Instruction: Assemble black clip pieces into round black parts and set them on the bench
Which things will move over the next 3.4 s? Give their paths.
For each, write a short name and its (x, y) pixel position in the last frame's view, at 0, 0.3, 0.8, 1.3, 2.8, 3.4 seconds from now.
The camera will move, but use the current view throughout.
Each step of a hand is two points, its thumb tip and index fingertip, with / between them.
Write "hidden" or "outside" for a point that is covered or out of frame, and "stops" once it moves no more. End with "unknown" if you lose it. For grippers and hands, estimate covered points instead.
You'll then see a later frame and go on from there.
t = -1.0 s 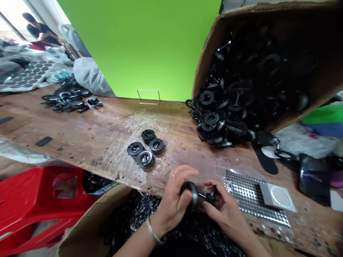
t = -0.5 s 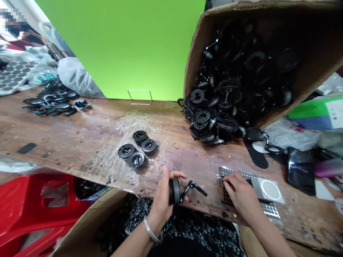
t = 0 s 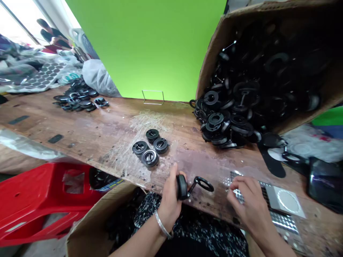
round black holder with hinged ring arm: (186, 187) (188, 190) (184, 183) (188, 185) (180, 187) (159, 178)
left hand: (177, 165)/(184, 182) (180, 166)/(187, 184) (176, 164)/(182, 178) (180, 165)/(186, 178) (173, 167)/(178, 180) (151, 175)/(156, 170)
right hand: (230, 190)/(229, 193) (201, 197)/(196, 200) (202, 212)/(191, 196) (234, 178)/(233, 180) (198, 194)/(188, 183) (164, 170)/(163, 175)

